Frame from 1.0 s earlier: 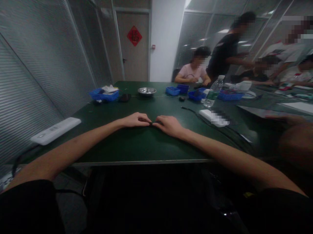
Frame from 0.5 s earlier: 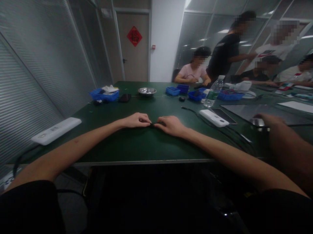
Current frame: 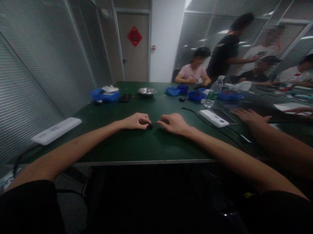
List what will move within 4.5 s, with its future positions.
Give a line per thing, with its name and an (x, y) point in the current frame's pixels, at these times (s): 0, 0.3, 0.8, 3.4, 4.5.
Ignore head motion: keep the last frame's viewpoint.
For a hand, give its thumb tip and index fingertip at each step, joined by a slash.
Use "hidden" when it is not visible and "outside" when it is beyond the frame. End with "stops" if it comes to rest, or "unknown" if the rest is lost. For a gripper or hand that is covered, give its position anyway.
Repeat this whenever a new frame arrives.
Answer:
small black plastic part: (150, 126) (150, 127) (128, 109) hidden hidden
left hand: (148, 128)/(152, 127) (148, 129)/(153, 128) (129, 111)/(129, 109) unknown

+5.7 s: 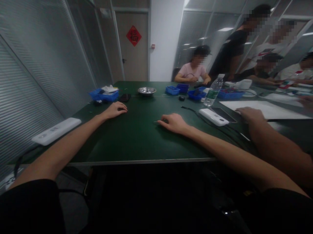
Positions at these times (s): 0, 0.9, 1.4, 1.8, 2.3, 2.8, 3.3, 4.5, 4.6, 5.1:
small black plastic part: hidden (121, 107) (121, 107) (125, 107) (150, 123) (150, 124) (149, 124) (149, 124) (149, 124) (154, 125)
left hand: (127, 112)/(128, 112) (118, 105)/(118, 105) (120, 106)/(120, 106) (125, 109)/(125, 107) (148, 125)/(150, 122) (149, 125)/(150, 123) (149, 125)/(149, 123) (147, 125)/(147, 123) (148, 125)/(148, 123) (151, 127)/(156, 124)

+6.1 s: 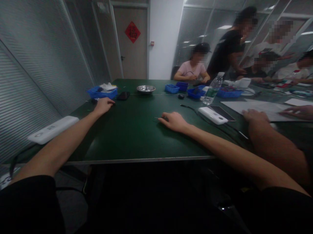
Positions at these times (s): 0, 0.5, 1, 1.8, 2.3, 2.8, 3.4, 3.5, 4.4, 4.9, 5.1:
small black plastic part: (139, 113) (141, 115) (143, 117) (149, 122) (151, 123) (151, 123) (150, 121) stops
left hand: (113, 105)/(116, 104) (114, 105)/(114, 103) (141, 118)/(145, 114) (147, 123)/(152, 120) (149, 124)/(154, 122) (148, 125)/(155, 116) (148, 122)/(151, 120) stops

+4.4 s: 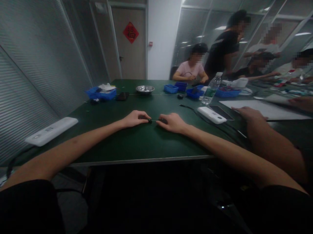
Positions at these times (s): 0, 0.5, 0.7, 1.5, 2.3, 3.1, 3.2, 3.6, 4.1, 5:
right hand: (157, 123)/(160, 121) (157, 123)/(160, 122) (157, 122)/(160, 121) (155, 123)/(158, 121) (153, 123)/(156, 121) stops

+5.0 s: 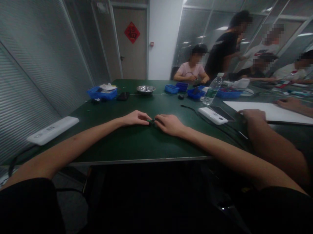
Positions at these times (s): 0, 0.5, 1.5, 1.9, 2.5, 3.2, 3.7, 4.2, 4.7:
small black plastic part: (151, 122) (151, 123) (153, 126) (151, 125) (120, 106) (111, 105) hidden hidden hidden
left hand: (149, 125)/(152, 122) (148, 126)/(153, 120) (152, 128)/(158, 127) (149, 126)/(155, 126) (120, 108)/(123, 107) (111, 106)/(113, 104) (115, 107)/(111, 109) (116, 106)/(112, 105) (112, 108)/(111, 108)

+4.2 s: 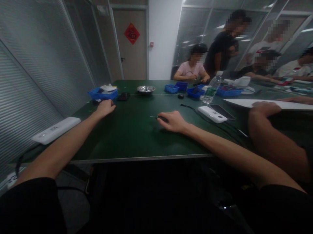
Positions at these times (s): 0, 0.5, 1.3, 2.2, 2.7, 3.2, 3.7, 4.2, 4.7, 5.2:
small black plastic part: hidden hidden hidden (115, 107) (119, 108) (123, 110) (123, 110) (145, 119) stops
left hand: (116, 107)/(113, 105) (113, 108)/(112, 109) (114, 106)/(115, 107) (118, 107)/(116, 106) (120, 108)/(119, 107) (124, 110)/(122, 109) (123, 112)/(123, 109) (144, 121)/(146, 119) (146, 123)/(147, 120) (146, 122)/(147, 120)

